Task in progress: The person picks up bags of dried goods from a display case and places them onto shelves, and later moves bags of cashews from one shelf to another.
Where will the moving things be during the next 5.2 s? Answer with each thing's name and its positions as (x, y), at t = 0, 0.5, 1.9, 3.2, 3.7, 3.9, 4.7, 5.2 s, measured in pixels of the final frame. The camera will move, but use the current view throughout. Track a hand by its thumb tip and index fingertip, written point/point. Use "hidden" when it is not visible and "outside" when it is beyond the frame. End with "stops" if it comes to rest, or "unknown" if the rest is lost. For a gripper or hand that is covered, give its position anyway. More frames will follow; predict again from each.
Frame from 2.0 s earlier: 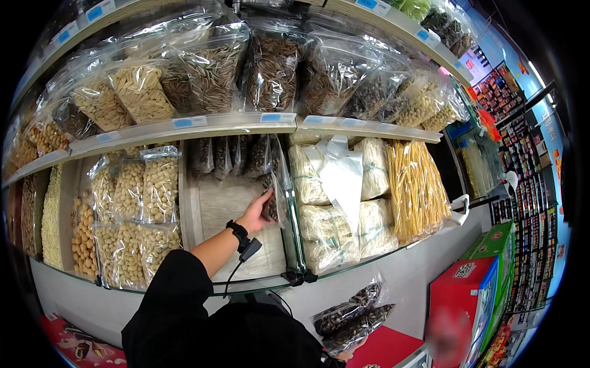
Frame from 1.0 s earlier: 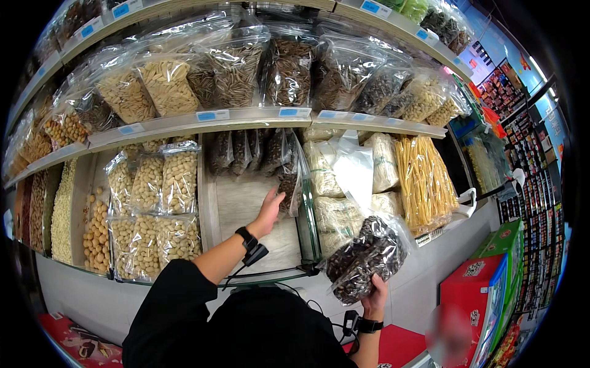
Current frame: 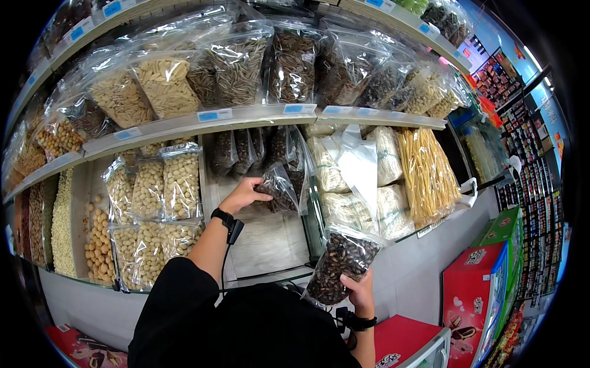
clear bag of dark seeds: (278, 187) (290, 188) (284, 179) (284, 179) hidden hidden hidden hidden
clear bag of dark seeds: (341, 267) (337, 270) (278, 217) (262, 176) hidden hidden hidden hidden
left hand: (269, 196)/(269, 182) (281, 182)/(282, 181) (275, 216)/(280, 213) (258, 174)/(256, 170) (260, 176)/(259, 171) (298, 214)/(301, 212) outside outside
right hand: (339, 276)/(346, 258) (335, 278)/(340, 265) (314, 270)/(315, 257) (365, 295)/(365, 292) (369, 307)/(370, 304) (368, 313)/(369, 311) outside outside

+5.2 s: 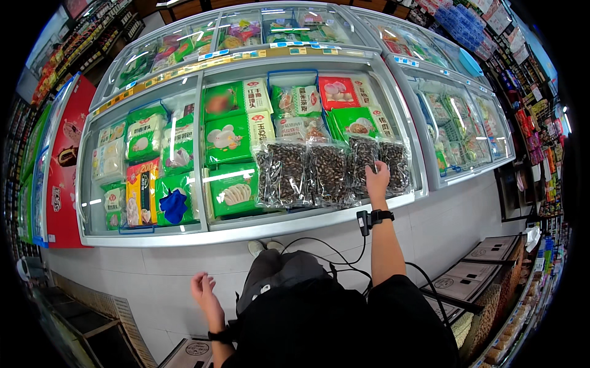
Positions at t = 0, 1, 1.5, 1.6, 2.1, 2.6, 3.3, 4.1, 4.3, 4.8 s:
clear bag of dark seeds: (395, 167) (390, 166) (402, 155) (389, 155) (374, 162) (386, 164) (276, 247) (268, 359) outside outside
clear bag of dark seeds: (362, 162) (362, 162) (358, 163) (355, 164) hidden hidden (284, 228) (251, 342) outside outside
clear bag of dark seeds: hidden hidden hidden (413, 156) (413, 156) (413, 156) (389, 169) (379, 140) (272, 203) outside
left hand: (206, 277)/(205, 273) (340, 182)/(335, 175) (350, 163)/(341, 163) (347, 155)/(346, 160) (370, 164)/(344, 158) (368, 159)/(369, 166) (259, 258)/(256, 243) (259, 365)/(250, 345) outside outside
right hand: (365, 168)/(375, 163) (383, 173)/(402, 159) (396, 157)/(391, 153) (384, 157)/(380, 154) (370, 164)/(368, 160) (380, 167)/(374, 155) (384, 178)/(398, 164) (372, 137)/(385, 119) (279, 179)/(273, 157) (161, 365)/(163, 362)

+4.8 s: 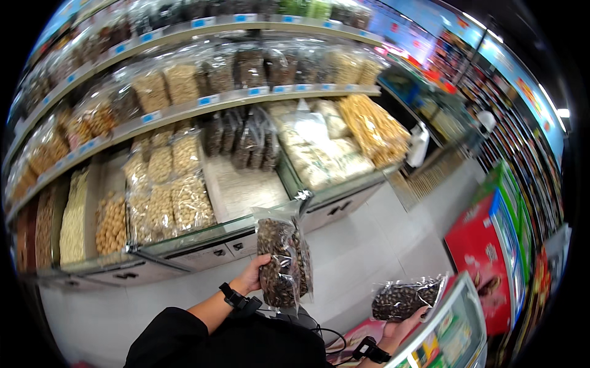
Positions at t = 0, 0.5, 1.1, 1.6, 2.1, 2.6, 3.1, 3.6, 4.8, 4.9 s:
clear bag of dark seeds: (277, 260) (223, 237) (146, 232) (147, 218) (177, 179) (180, 180) (152, 184) (155, 181) (278, 173) (279, 173)
clear bag of dark seeds: (301, 260) (237, 218) (146, 209) (149, 197) (170, 154) (194, 151) (227, 154) (217, 150) stops
clear bag of dark seeds: (407, 298) (325, 191) (231, 162) (231, 153) (238, 145) stops
left hand: (266, 255)/(283, 254) (207, 242)/(217, 230) (133, 245)/(140, 232) (139, 234)/(143, 221) (177, 193)/(172, 182) (177, 188)/(188, 185) (152, 195)/(156, 189) (157, 194)/(158, 192) (196, 171)/(198, 164) (190, 174)/(192, 167)
right hand: (425, 307)/(419, 293) (330, 195)/(328, 188) (245, 168)/(248, 176) (244, 164)/(247, 164) (212, 175)/(209, 173) (206, 156)/(210, 157) (240, 168)/(242, 158) (232, 175)/(237, 173) (294, 187)/(296, 185) (295, 186)/(297, 186)

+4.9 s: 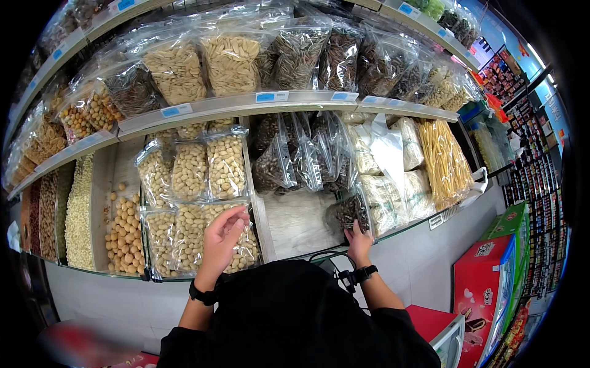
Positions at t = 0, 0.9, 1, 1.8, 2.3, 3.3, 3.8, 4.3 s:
left hand: (242, 223)/(245, 208) (275, 266)/(279, 261) (288, 265)/(292, 261) (366, 338)/(366, 337) outside outside outside outside
right hand: (356, 221)/(357, 218) (360, 257)/(359, 254) (368, 274)/(367, 272) outside outside outside outside outside

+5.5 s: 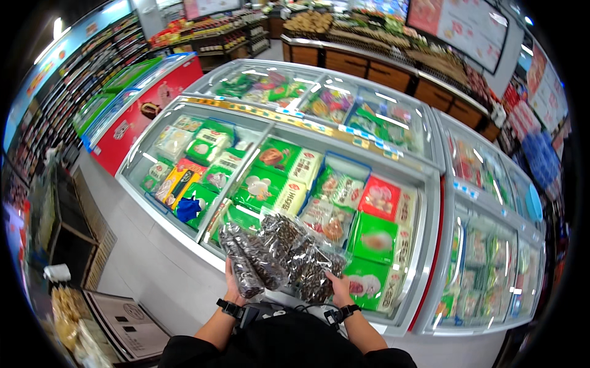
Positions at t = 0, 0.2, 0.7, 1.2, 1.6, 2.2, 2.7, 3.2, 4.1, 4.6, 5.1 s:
clear bag of dark seeds: (240, 262) (211, 271) (146, 343) outside hidden outside hidden hidden outside outside outside
clear bag of dark seeds: (265, 262) (232, 264) (149, 329) outside outside outside outside hidden hidden outside outside
clear bag of dark seeds: (315, 270) (322, 271) (332, 275) (214, 316) outside outside outside outside hidden hidden hidden
left hand: (228, 255)/(249, 250) (204, 271)/(217, 261) (144, 347)/(144, 331) outside outside outside unknown
right hand: (328, 273)/(336, 271) (329, 270)/(329, 266) (348, 268)/(341, 265) (213, 314)/(213, 296) outside outside outside unknown

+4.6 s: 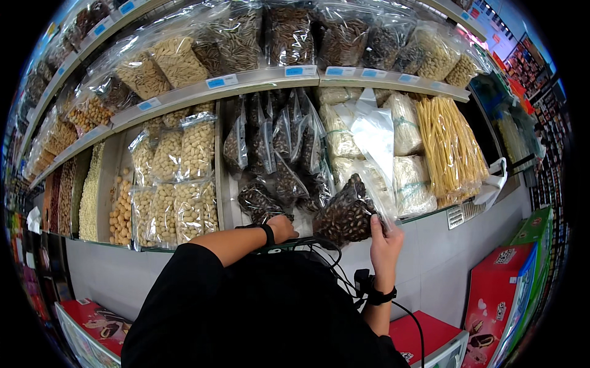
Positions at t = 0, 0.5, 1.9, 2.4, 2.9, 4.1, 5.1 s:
clear bag of dark seeds: (263, 204) (258, 202) (271, 191) (282, 195) (287, 206) hidden (282, 190)
clear bag of dark seeds: (350, 213) (356, 221) (352, 213) (350, 213) (350, 213) (275, 175) (255, 190)
left hand: (285, 235)/(290, 233) (277, 230)/(277, 228) (296, 181)/(291, 171) (302, 175)/(290, 182) (290, 192)/(282, 193) (253, 207)/(246, 190) (271, 173)/(255, 166)
right hand: (373, 217)/(374, 225) (378, 223)/(378, 228) (375, 205)/(376, 208) (374, 205)/(376, 208) (373, 206)/(376, 211) (310, 180)/(300, 178) (318, 222)/(313, 212)

